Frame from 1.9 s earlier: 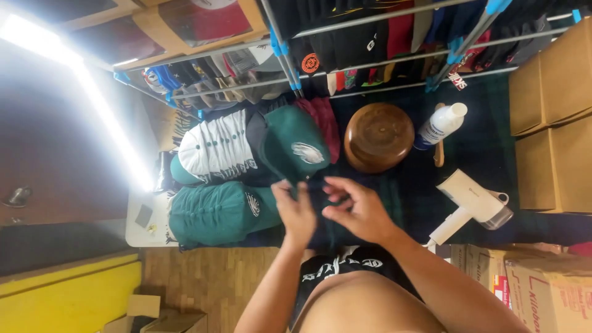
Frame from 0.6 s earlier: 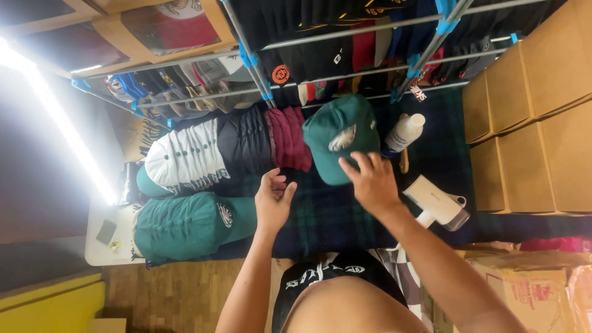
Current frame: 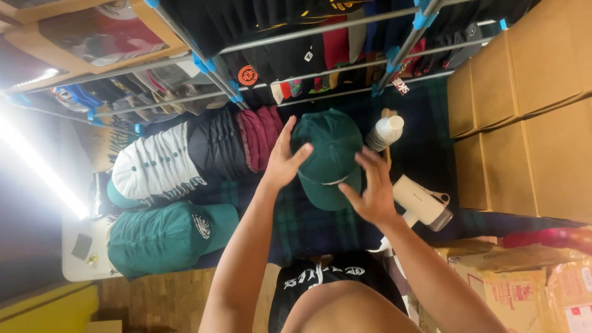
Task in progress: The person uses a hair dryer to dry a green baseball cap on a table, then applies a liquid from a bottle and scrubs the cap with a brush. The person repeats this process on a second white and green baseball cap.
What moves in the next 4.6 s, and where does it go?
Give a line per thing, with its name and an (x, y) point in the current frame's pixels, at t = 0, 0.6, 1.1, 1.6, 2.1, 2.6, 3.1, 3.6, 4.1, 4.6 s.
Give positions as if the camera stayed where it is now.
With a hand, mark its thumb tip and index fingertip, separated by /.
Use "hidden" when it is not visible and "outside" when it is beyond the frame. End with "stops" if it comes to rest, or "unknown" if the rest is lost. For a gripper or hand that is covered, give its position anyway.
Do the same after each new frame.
white handheld dryer / steamer: (419, 203) (419, 203) (419, 203) (415, 203) (430, 204) (413, 201) (395, 190) (350, 218) (297, 205) (312, 222)
left hand: (312, 146)/(292, 118) (282, 128)/(302, 119) (318, 127)/(314, 116) (291, 226)/(274, 204) (294, 263)/(269, 211) (295, 264)/(269, 212) (297, 265)/(272, 212) (288, 272)/(270, 215) stops
right hand: (340, 181)/(357, 155) (300, 179)/(335, 126) (299, 175)/(340, 130) (395, 221)/(423, 225) (402, 227)/(416, 219) (396, 220)/(399, 219) (383, 213)/(383, 204) (333, 243)/(343, 240) (294, 226)/(310, 216) (314, 245)/(329, 233)

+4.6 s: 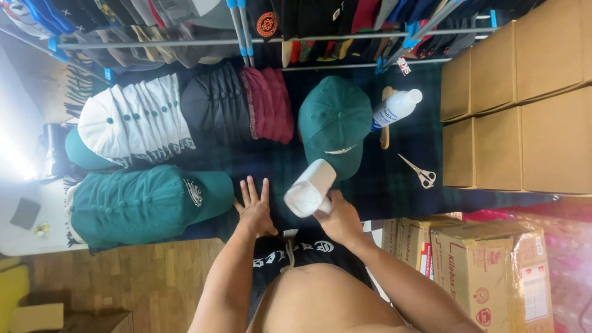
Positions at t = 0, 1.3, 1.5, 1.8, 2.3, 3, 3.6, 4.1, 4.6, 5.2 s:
white handheld dryer / steamer: (310, 189) (351, 188) (382, 177) (395, 159) (390, 168) (383, 171) (362, 185) (289, 170) (301, 182) (335, 192)
left hand: (276, 236)/(263, 181) (263, 235)/(262, 183) (260, 236)/(259, 183) (263, 235)/(260, 181) (263, 236)/(261, 183) (262, 235)/(261, 182) (262, 233)/(262, 183) (263, 233)/(261, 183) (262, 233)/(262, 182) (266, 235)/(262, 183)
right hand: (314, 211)/(327, 201) (349, 209)/(357, 196) (375, 196)/(374, 194) (390, 170)/(378, 172) (383, 181)/(375, 183) (376, 188)/(370, 193) (353, 209)/(351, 216) (295, 197)/(306, 186) (308, 208)/(319, 196) (339, 217)/(343, 205)

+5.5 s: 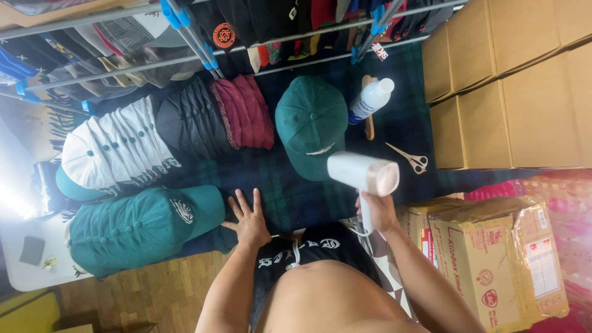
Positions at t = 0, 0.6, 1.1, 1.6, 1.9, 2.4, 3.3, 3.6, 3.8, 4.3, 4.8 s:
white handheld dryer / steamer: (363, 175) (362, 180) (368, 164) (377, 160) (349, 183) (281, 181) (291, 187) (346, 189) (368, 170) (363, 178) (367, 169)
right hand: (363, 192)/(358, 194) (351, 199)/(351, 198) (357, 182)/(356, 183) (363, 180)/(363, 179) (341, 203)/(343, 204) (290, 204)/(299, 191) (301, 209)/(311, 197) (340, 206)/(347, 206) (361, 187)/(362, 182) (355, 195)/(358, 191) (359, 183)/(354, 184)

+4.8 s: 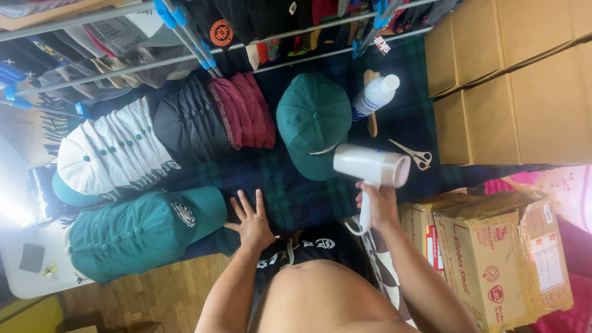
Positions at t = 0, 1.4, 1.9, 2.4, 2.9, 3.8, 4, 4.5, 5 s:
white handheld dryer / steamer: (371, 167) (286, 183) (288, 185) (374, 164) (360, 179) (276, 178) (301, 188) (363, 168) (290, 185)
right hand: (363, 182)/(358, 182) (293, 207)/(303, 195) (297, 208)/(307, 195) (367, 180)/(367, 180) (353, 196)/(353, 201) (284, 199)/(296, 189) (311, 210)/(318, 199) (356, 186)/(355, 189) (304, 205)/(312, 193)

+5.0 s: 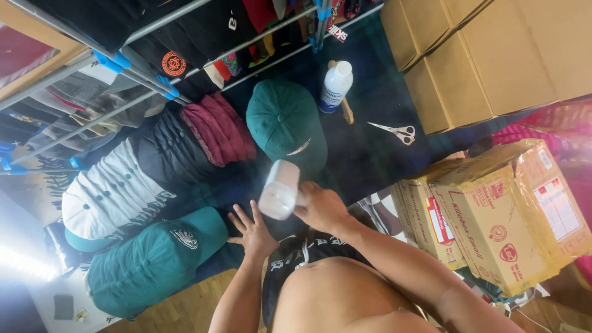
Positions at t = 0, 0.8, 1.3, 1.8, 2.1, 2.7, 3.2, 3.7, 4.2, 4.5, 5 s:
white handheld dryer / steamer: (279, 191) (347, 161) (351, 151) (283, 183) (288, 189) (301, 191) (313, 190) (311, 190) (351, 151) (334, 178) (334, 176)
right hand: (297, 207)/(303, 194) (347, 177)/(348, 186) (351, 169)/(353, 176) (295, 204)/(303, 190) (299, 211)/(307, 195) (313, 213)/(319, 200) (328, 211)/(333, 198) (327, 207)/(333, 194) (351, 166)/(353, 169) (339, 197)/(347, 194) (336, 193)/(345, 189)

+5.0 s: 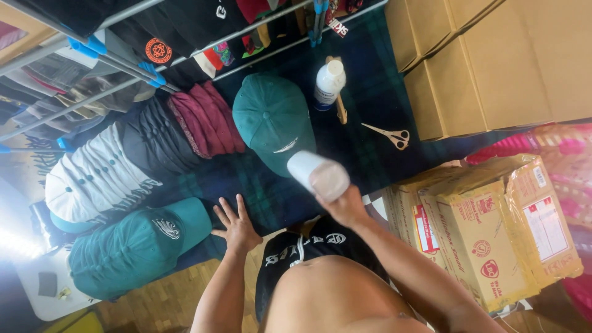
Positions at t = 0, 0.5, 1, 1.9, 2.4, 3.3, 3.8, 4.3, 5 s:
green baseball cap with eagle logo: (273, 122) (273, 122) (273, 122) (273, 122) (276, 125) (215, 116) (177, 196) (151, 220) (100, 279)
white handheld dryer / steamer: (318, 177) (253, 184) (354, 161) (377, 144) (375, 152) stops
white and blue spray can: (328, 84) (328, 84) (328, 84) (328, 84) (328, 84) (328, 84) (324, 82) (206, 151) (96, 154)
left hand: (262, 242)/(236, 196) (262, 242)/(240, 203) (263, 242)/(236, 196) (269, 215)/(243, 191) (261, 166)/(264, 161) (218, 169)/(208, 149) (149, 205)/(146, 191) (130, 195)/(133, 165) (120, 236)/(64, 171)
right hand: (316, 194)/(326, 191) (266, 204)/(277, 190) (349, 183)/(354, 177) (368, 160)/(382, 172) (314, 141)/(311, 135) (285, 119)/(274, 111) (318, 95)/(330, 60) (201, 149)/(193, 98) (130, 206)/(139, 142)

